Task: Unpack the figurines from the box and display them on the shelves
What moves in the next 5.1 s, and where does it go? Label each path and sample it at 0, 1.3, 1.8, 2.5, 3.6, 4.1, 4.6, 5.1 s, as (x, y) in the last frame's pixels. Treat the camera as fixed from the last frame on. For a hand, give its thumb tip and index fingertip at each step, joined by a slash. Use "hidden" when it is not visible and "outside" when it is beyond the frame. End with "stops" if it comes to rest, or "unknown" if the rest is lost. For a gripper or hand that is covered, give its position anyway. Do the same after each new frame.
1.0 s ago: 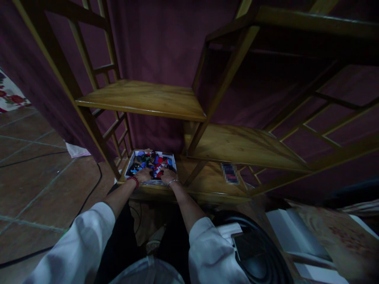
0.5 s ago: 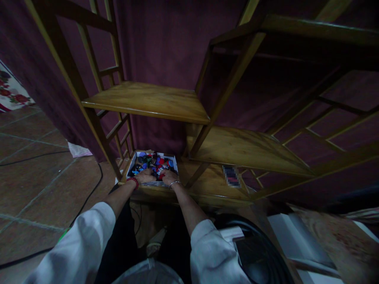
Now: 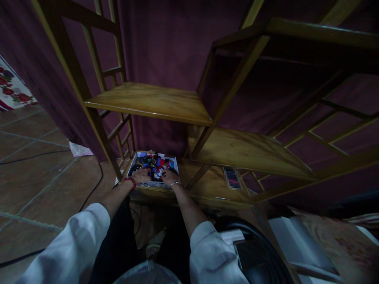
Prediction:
green and bronze figurine: hidden (148, 162) (148, 162) (148, 162) (148, 162) (148, 162) (153, 163) (161, 166)
right hand: (163, 177)/(162, 173) (159, 175)/(162, 171) (161, 168)/(160, 166) (162, 166)/(160, 164) (159, 170)/(159, 165) (160, 174)/(159, 169) stops

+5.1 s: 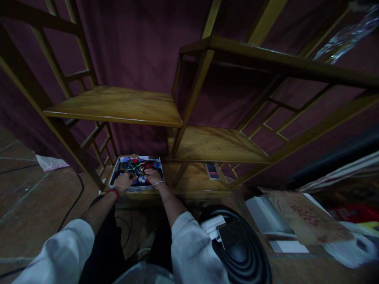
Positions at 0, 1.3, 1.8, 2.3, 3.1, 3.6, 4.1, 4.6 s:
green and bronze figurine: (136, 170) (145, 175) (146, 176) (143, 175) (128, 178) (124, 178) (126, 181) (125, 184)
left hand: (138, 176)/(133, 178) (136, 178)/(133, 178) (136, 176)/(134, 173) stops

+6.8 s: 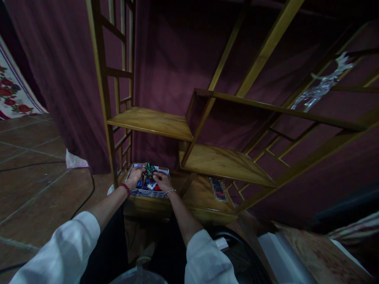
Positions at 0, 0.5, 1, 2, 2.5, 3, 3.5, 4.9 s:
right hand: (154, 176)/(152, 174) (152, 178)/(152, 172) (153, 177)/(154, 172) (156, 175)/(156, 171) (156, 173)/(155, 169) (155, 172)/(156, 168) (154, 172)/(156, 166) (154, 169)/(151, 169)

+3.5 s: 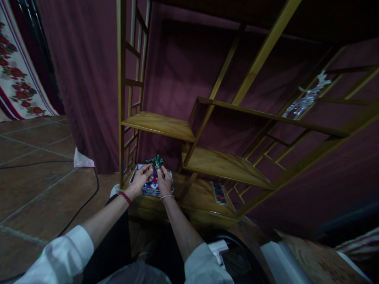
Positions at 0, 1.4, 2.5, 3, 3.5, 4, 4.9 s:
green and bronze figurine: (156, 164) (152, 163) (148, 164) (149, 164) (152, 165) (155, 167) (162, 174)
left hand: (155, 170)/(154, 165) (149, 168)/(149, 163) (142, 169)/(144, 170) (142, 169)/(145, 169) (146, 170)/(148, 169) (149, 172)/(151, 169) (156, 178)/(158, 175)
right hand: (159, 170)/(161, 166) (159, 166)/(156, 167) (156, 169)/(156, 165) (155, 170)/(157, 162) (159, 173)/(159, 166) (163, 175)/(161, 170) (168, 185)/(168, 177)

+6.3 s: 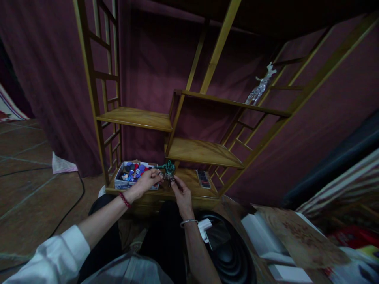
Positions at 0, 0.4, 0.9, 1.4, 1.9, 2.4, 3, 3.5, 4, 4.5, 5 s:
green and bronze figurine: (168, 171) (175, 172) (183, 172) (194, 172) (206, 171) (216, 170) (228, 169) (236, 162) (245, 147) (271, 119) (282, 85)
left hand: (165, 176)/(162, 175) (172, 177)/(170, 173) (178, 177)/(177, 175) (189, 177)/(187, 175) (201, 176)/(199, 173) (211, 175)/(209, 173) (223, 173)/(221, 171) (232, 168)/(228, 164) (241, 154)/(235, 151) (265, 125)/(260, 125) (277, 90)/(272, 92)
right hand: (173, 182)/(173, 176) (179, 183)/(180, 177) (187, 184)/(186, 178) (198, 184)/(196, 178) (209, 182)/(207, 177) (219, 182)/(217, 176) (231, 179)/(230, 174) (239, 173)/(237, 168) (248, 161)/(246, 155) (273, 136)/(272, 130) (284, 100)/(283, 98)

